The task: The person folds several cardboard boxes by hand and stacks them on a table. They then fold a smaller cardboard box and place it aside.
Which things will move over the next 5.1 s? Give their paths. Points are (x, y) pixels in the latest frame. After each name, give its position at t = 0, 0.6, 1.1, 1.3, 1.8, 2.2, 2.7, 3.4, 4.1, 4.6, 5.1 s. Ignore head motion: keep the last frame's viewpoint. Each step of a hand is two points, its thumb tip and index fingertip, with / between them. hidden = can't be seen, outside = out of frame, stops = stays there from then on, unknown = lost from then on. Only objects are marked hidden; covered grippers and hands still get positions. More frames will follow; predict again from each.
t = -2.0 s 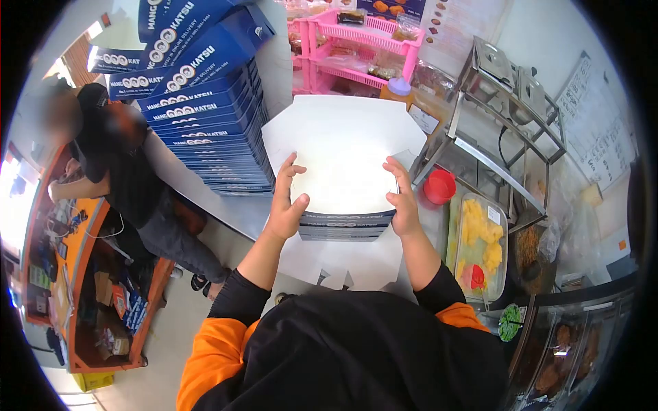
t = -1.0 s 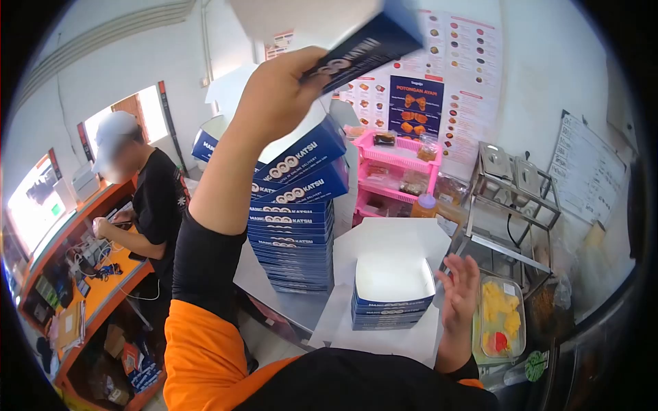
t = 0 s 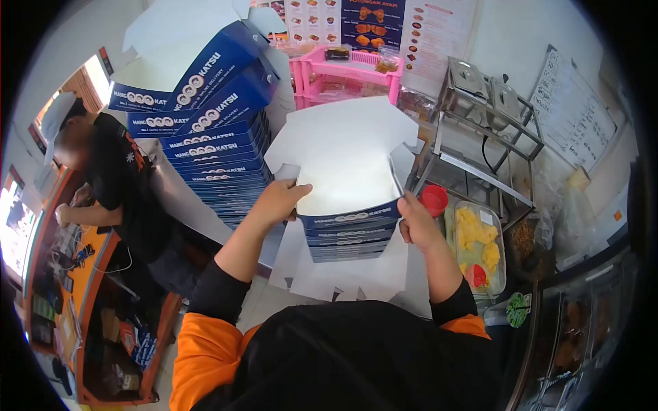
short stack of nested blue boxes: (347, 241) (347, 241) (350, 239) (346, 240) (358, 248) (361, 243) (369, 241) (359, 254) stops
open blue takeaway box: (347, 190) (348, 196) (353, 197) (357, 200) (351, 193) (353, 189) (369, 211) (362, 213) (362, 213) hidden hidden
open blue takeaway box: (146, 87) (146, 87) (146, 87) (146, 87) (146, 87) (146, 87) (146, 87) (146, 87) (102, 20) (389, 197) (350, 206)
left hand: (310, 189)/(306, 196) (293, 183)/(297, 177) (301, 182)/(305, 169) (308, 180)/(308, 163) (395, 214)/(390, 207) (398, 204)/(390, 202) (320, 223)/(338, 210) (138, 157)/(133, 148) (48, 80)/(55, 71) (323, 201)/(320, 183) (296, 192)/(301, 181)
right hand: (397, 202)/(392, 192) (395, 219)/(400, 217) (394, 234)/(405, 224) (388, 252)/(403, 239) (390, 246)/(398, 222) (397, 243)/(400, 218) (406, 220)/(404, 212) (469, 198)/(463, 181) (458, 214)/(450, 194) (449, 195)/(437, 174) (407, 235)/(404, 213)

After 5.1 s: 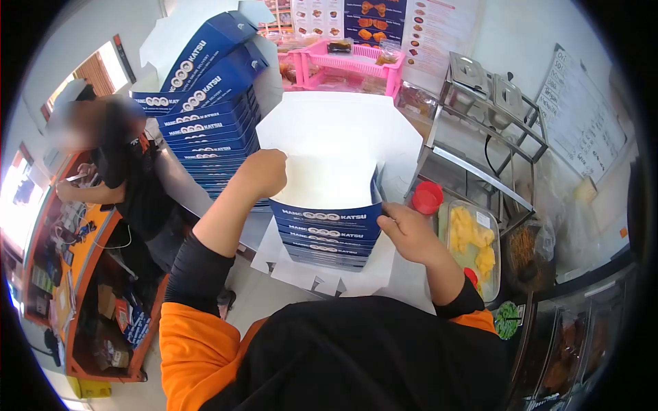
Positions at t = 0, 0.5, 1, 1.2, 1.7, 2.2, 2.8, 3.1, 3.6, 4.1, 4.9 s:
open blue takeaway box: (197, 51) (197, 51) (197, 51) (197, 51) (205, 50) (345, 168) (322, 181) (320, 182) (321, 190) (317, 192) (311, 189)
open blue takeaway box: (157, 98) (157, 98) (157, 98) (157, 98) (157, 98) (157, 98) (157, 98) (157, 98) (157, 98) (157, 98) (168, 76)
left hand: (275, 173)/(282, 163) (277, 174)/(282, 162) (275, 181)/(282, 173) (280, 180)/(282, 170) (191, 57)/(189, 54) (348, 223)/(369, 213) (277, 171)/(280, 158) (265, 167)/(276, 149) (265, 170)/(277, 156) (267, 174)/(277, 161) (145, 89)/(153, 82)
right hand: (379, 222)/(381, 201) (375, 221)/(380, 208) (367, 216)/(362, 202) (367, 215)/(362, 201) (414, 210)/(400, 183) (415, 198)/(404, 174) (369, 212)/(378, 186) (368, 220)/(370, 211) (364, 230)/(372, 222) (356, 213)/(356, 200) (407, 216)/(396, 186)

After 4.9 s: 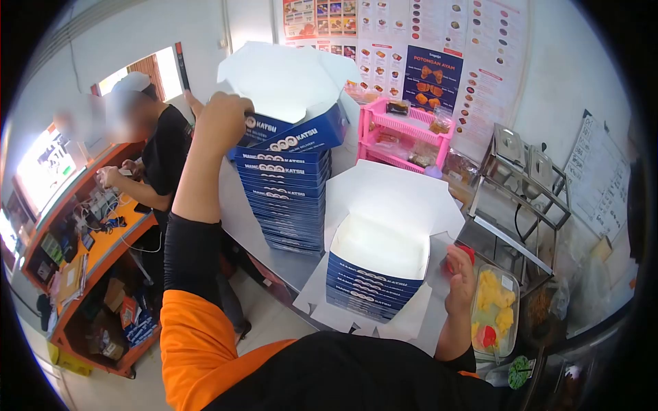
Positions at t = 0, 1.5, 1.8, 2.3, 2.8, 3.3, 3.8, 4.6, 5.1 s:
short stack of nested blue boxes: (375, 279) (375, 279) (375, 279) (374, 289) (378, 277) (393, 291) (413, 294) (406, 286) (402, 271)
open blue takeaway box: (262, 111) (391, 238) (387, 240) (386, 245) (388, 234) (393, 238) (421, 261) (408, 257) (404, 238)
left hand: (238, 116)/(246, 112) (349, 229)/(352, 217) (339, 214)/(348, 202) (344, 214)/(347, 200) (430, 262)/(426, 251) (444, 250)/(433, 237) (380, 295)/(369, 278) (384, 309)/(346, 258) (380, 286)/(352, 235)
right hand: (458, 277)/(449, 251) (436, 263)/(438, 244) (426, 279)/(428, 266) (414, 294)/(420, 285) (412, 300)/(416, 272) (434, 292)/(436, 263) (474, 271)/(443, 252) (452, 288)/(440, 247) (430, 269)/(431, 236)

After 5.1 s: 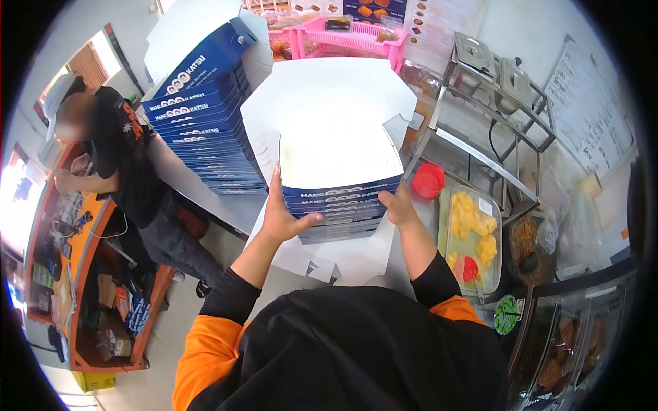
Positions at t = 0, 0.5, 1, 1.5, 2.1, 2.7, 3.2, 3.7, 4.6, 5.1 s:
short stack of nested blue boxes: (341, 200) (333, 208) (333, 208) (333, 208) (333, 208) (333, 208) (329, 203) (340, 180) (95, 43) (94, 45)
open blue takeaway box: (195, 67) (189, 58) (329, 69) (361, 139) (327, 143) (330, 153) (331, 158) (343, 138) hidden hidden
left hand: (320, 220)/(281, 164) (160, 86)/(122, 73) (290, 123)/(310, 115) (282, 118)/(270, 118) (258, 137)/(268, 111) (265, 146)/(274, 129) (271, 135)/(273, 130) (316, 238)/(297, 190) (116, 72)/(123, 63) (118, 74)/(118, 53)
right hand: (379, 194)/(380, 153) (419, 204)/(428, 165) (446, 210)/(453, 153) (436, 150)/(424, 134) (392, 170)/(401, 178) (383, 164)/(375, 152) (384, 177)/(388, 140) (369, 237)/(379, 207) (183, 51)/(218, 35) (180, 86)/(198, 62)

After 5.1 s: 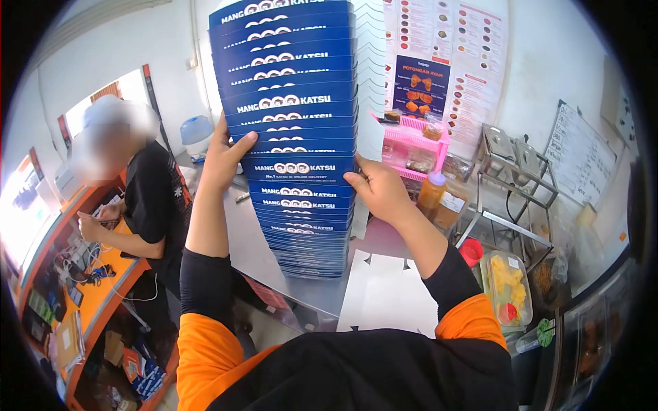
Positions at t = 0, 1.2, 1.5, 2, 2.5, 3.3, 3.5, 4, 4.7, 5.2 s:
short stack of nested blue boxes: (290, 87) (267, 84) (261, 82) (283, 93) (298, 112) (302, 134) (302, 118) (303, 106) (297, 116) (302, 119)
tall stack of nested blue boxes: (305, 231) (305, 231) (305, 231) (305, 231) (305, 231) (308, 218) (308, 217) (308, 210) (308, 215) (308, 220)
left hand: (255, 134)/(241, 106) (331, 160)/(325, 156) (329, 164)/(324, 161) (374, 151)/(390, 139) (265, 93)/(248, 82) (291, 103)/(269, 68) (283, 107)/(257, 74) (276, 84)/(237, 56) (279, 108)/(243, 70) (282, 110)/(237, 80)
right hand: (347, 176)/(354, 156) (306, 220)/(313, 188) (316, 210)/(325, 178) (322, 194)/(331, 167) (344, 148)/(346, 148) (338, 113)/(333, 105) (333, 116)/(337, 95) (339, 104)/(357, 74) (331, 96)/(345, 70) (340, 132)/(367, 98)

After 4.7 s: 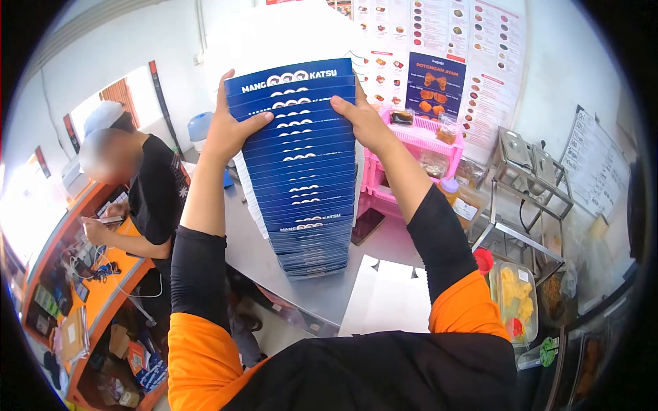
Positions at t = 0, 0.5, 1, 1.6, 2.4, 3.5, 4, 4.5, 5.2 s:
blue and white cardboard box blank: (389, 298) (389, 298) (403, 309) (412, 304) (410, 302) (453, 285) outside outside outside
pile of flat white box blanks: hidden hidden hidden hidden (438, 273) (431, 286) stops
left hand: (272, 115)/(233, 73) (273, 118)/(228, 84) (372, 360)/(388, 338) (404, 330)/(396, 326) (427, 303)/(417, 300) (453, 299)/(444, 283) outside/(357, 396) outside outside
right hand: (330, 101)/(348, 70) (340, 142)/(373, 102) (440, 316)/(456, 302) (460, 310)/(468, 302) (475, 323)/(503, 302) (465, 337)/(485, 313) outside/(426, 409) outside outside

